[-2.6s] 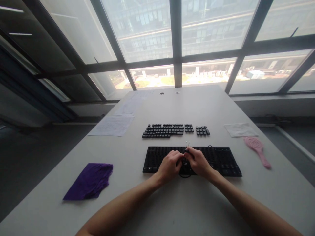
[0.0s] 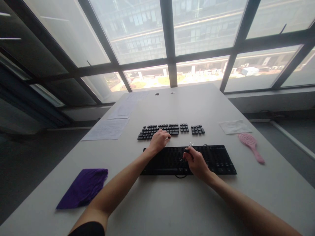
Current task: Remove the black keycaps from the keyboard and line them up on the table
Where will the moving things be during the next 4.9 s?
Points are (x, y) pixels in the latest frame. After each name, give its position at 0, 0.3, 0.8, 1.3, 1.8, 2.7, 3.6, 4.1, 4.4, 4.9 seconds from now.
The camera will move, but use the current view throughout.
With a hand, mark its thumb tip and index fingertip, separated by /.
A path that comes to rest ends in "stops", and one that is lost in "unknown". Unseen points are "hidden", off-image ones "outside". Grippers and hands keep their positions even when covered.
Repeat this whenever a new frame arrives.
wire keycap puller: (188, 149) (187, 150) (193, 145) (186, 152) (185, 158) (190, 152) (191, 148) stops
small black keycap: hidden hidden hidden hidden hidden (185, 160) (186, 157) (172, 141) (170, 137) (169, 136)
left hand: (170, 139)/(171, 139) (168, 138)/(170, 138) (170, 139)/(172, 139) (180, 162)/(184, 162) (187, 168)/(185, 167) (185, 164)/(186, 160) (184, 162)/(187, 159) (173, 143)/(175, 139) (173, 139)/(173, 138) (171, 138)/(171, 137)
right hand: (185, 153)/(185, 156) (185, 154)/(184, 156) (190, 148)/(189, 152) (185, 156)/(188, 161) (185, 161)/(186, 166) (188, 155)/(186, 158) (188, 151)/(188, 153) stops

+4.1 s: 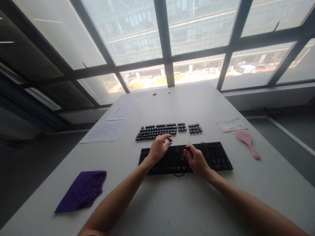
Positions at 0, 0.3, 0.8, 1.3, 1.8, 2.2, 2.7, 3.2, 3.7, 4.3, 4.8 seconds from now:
wire keycap puller: (188, 147) (187, 147) (188, 147) (191, 145) (204, 141) stops
long black keycap: hidden hidden hidden hidden (192, 164) (191, 163) (191, 164) (178, 137) (175, 135) stops
left hand: (171, 143)/(172, 138) (171, 139)/(171, 138) (169, 138)/(169, 137) (180, 150)/(183, 149) (194, 169)/(195, 162) (192, 165)/(194, 163) (192, 164)/(194, 164) (179, 140)/(181, 139) (176, 135)/(176, 134) (176, 136)/(176, 137) (175, 137)/(175, 137)
right hand: (185, 151)/(185, 154) (186, 151)/(185, 154) (185, 151)/(185, 154) (189, 147)/(190, 152) (201, 143)/(201, 150) (199, 144)/(199, 150) stops

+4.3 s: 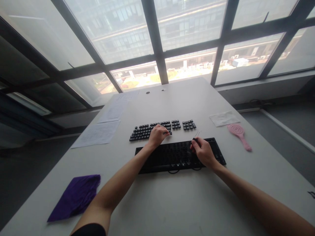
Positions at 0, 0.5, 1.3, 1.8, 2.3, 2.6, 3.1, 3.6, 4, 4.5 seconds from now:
wire keycap puller: (195, 138) (195, 138) (204, 144) (199, 152) (207, 144) (207, 149) (208, 145) stops
small black keycap: hidden hidden hidden hidden (201, 153) (200, 153) (200, 151) (182, 132) (178, 131) (178, 131)
left hand: (170, 134)/(169, 135) (169, 135)/(168, 135) (196, 150)/(198, 150) (197, 161)/(197, 159) (201, 160)/(199, 156) (199, 157)/(200, 155) (199, 157)/(201, 155) (184, 134)/(184, 130) (179, 133)/(179, 132) (178, 133)/(179, 130)
right hand: (192, 140)/(192, 146) (191, 140)/(192, 146) (201, 148)/(201, 151) (199, 155)/(199, 161) (204, 149)/(203, 151) (203, 151)/(201, 153) (204, 148)/(203, 151) stops

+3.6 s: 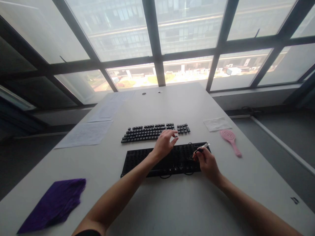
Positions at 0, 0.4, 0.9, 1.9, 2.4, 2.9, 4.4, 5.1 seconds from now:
wire keycap puller: (202, 147) (202, 149) (202, 148) (201, 152) (205, 155) (209, 154) (212, 151) (207, 152)
small black keycap: hidden hidden hidden hidden hidden (202, 160) (180, 135) (181, 135)
left hand: (178, 139)/(179, 135) (173, 137)/(174, 136) (172, 137)/(174, 134) (191, 161)/(196, 162) (204, 171)/(199, 164) (202, 165)/(202, 161) (181, 136)/(181, 136) (198, 160)/(202, 160)
right hand: (198, 152)/(197, 155) (198, 152)/(197, 155) (198, 152)/(197, 154) (201, 157)/(201, 160) (203, 158)/(203, 161) (207, 157)/(205, 158) (208, 155)/(206, 157) (206, 156)/(207, 161)

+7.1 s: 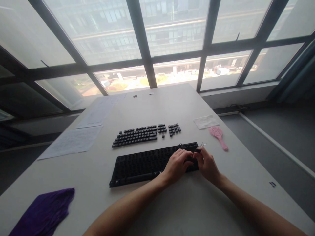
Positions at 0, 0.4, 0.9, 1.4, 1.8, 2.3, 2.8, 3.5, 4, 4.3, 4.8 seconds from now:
wire keycap puller: (199, 149) (201, 147) (200, 148) (200, 148) (208, 143) (200, 147) (195, 158) (204, 147) (205, 145) (208, 143) (208, 144)
small black keycap: (193, 157) (192, 155) (176, 138) (173, 134) stops
small black keycap: hidden hidden hidden hidden hidden hidden hidden (199, 154) (198, 153) (189, 144) (178, 134)
left hand: (193, 162)/(193, 157) (190, 158)/(191, 155) (178, 139)/(178, 139) (176, 135)/(175, 135) (186, 145)/(186, 144) (202, 166)/(196, 158) (202, 162)/(196, 163) (199, 160)/(199, 156) (197, 157)/(201, 156) (191, 147)/(192, 145) (179, 136)/(180, 135)
right hand: (196, 153)/(195, 155) (198, 150)/(197, 153) (197, 151)/(197, 155) (197, 152)/(197, 154) (205, 146)/(204, 150) (200, 153)/(199, 155) (199, 158)/(197, 163) (202, 149)/(202, 154) (201, 148)/(201, 151) (205, 145)/(204, 150) (204, 146)/(203, 150)

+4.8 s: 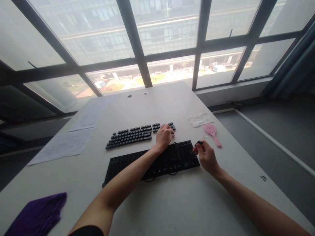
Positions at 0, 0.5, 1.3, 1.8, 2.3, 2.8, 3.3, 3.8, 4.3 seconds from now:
wire keycap puller: (200, 142) (201, 144) (121, 168) (119, 163) stops
slightly wide black keycap: hidden hidden (104, 191) (105, 190) (95, 171) (106, 155) (105, 155) (104, 156) (100, 157)
left hand: (174, 135)/(174, 135) (166, 132)/(166, 131) (102, 194)/(104, 187) (107, 192)/(109, 188) (98, 172)/(100, 168) (107, 156)/(106, 155) (106, 157)/(102, 153) (105, 155)/(103, 152) (111, 195)/(113, 183)
right hand: (197, 145)/(196, 148) (196, 146)/(196, 150) (116, 174)/(120, 178) (115, 167)/(119, 173) stops

